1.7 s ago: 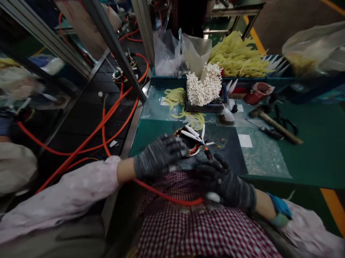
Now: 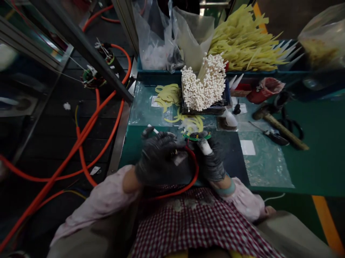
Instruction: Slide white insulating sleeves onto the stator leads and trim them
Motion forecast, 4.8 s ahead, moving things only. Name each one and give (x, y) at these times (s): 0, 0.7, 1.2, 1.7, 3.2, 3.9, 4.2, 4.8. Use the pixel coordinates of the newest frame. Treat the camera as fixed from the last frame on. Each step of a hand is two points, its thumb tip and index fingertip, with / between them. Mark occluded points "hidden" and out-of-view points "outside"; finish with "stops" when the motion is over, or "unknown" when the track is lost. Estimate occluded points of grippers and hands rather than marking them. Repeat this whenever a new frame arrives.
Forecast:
stator with white sleeves and orange cable: (170, 153) (161, 155) (164, 158) (160, 158) (166, 162) (176, 164) (177, 165) (185, 160)
left hand: (179, 146)/(179, 146) (154, 113)/(155, 113) (169, 147)/(177, 143) (164, 144)/(154, 127) (163, 180)/(157, 148) (174, 183)/(163, 152) (179, 183)/(165, 153) (183, 171)/(178, 143)
right hand: (197, 141)/(190, 136) (190, 138)/(182, 134) (183, 136)/(178, 135) unknown

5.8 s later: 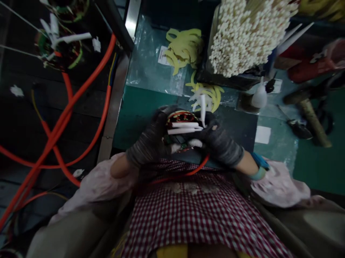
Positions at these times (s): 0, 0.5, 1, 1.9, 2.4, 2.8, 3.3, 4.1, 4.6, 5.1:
stator with white sleeves and orange cable: (183, 127) (173, 123) stops
white cable tie: hidden hidden hidden (191, 150) (188, 151) (176, 124) (183, 140) (184, 139) (181, 134) hidden
left hand: (180, 142)/(179, 110) (168, 141)/(183, 132) (175, 139)/(181, 131) (176, 141)/(177, 133) (178, 141)/(177, 134) (180, 139)/(182, 134) (182, 138)/(183, 133) (178, 139)/(176, 135) (177, 140)/(179, 134) (180, 143)/(178, 135)
right hand: (186, 142)/(183, 132) (210, 106)/(208, 98) (241, 78)/(242, 76) (213, 165)/(198, 154) (204, 175)/(191, 169) (175, 128)/(175, 124) (181, 131)/(178, 128) (184, 133)/(180, 133) (182, 146)/(176, 143) (176, 148)/(172, 149)

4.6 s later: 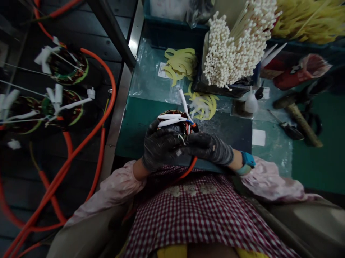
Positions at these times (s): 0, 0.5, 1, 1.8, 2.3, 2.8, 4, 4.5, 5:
stator with white sleeves and orange cable: (175, 128) (174, 129) (173, 129) (170, 126) stops
white cable tie: hidden hidden hidden hidden (210, 142) hidden (175, 140) hidden hidden
left hand: (179, 145)/(180, 140) (182, 148)/(179, 141) (169, 143)/(173, 138) (170, 141)/(171, 139) (173, 143)/(171, 138) (174, 144)/(172, 137) (172, 145)/(174, 140) (169, 142)/(173, 140) (159, 122)/(162, 101)
right hand: (184, 151)/(177, 148) (178, 153)/(174, 154) unknown

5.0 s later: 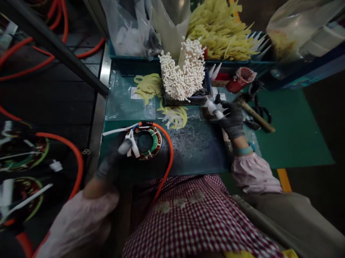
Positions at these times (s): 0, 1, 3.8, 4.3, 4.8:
stator with white sleeves and orange cable: (145, 141) (156, 163) (152, 145) (156, 147) (163, 152)
white cable tie: hidden (170, 191) (156, 168) (164, 171) (164, 178)
small white glue bottle: (212, 108) (169, 175) (212, 111) stops
black-handled snips: (250, 123) (250, 123) hidden (177, 160) (179, 166)
left hand: (135, 140)/(136, 120) (157, 162)/(155, 148) (147, 134)/(148, 126) (152, 136)/(154, 128) (165, 143)/(170, 136)
right hand: (215, 111)/(219, 106) (166, 176)/(164, 168) (238, 137)/(233, 121) (190, 164)/(179, 157) (184, 166)/(171, 162)

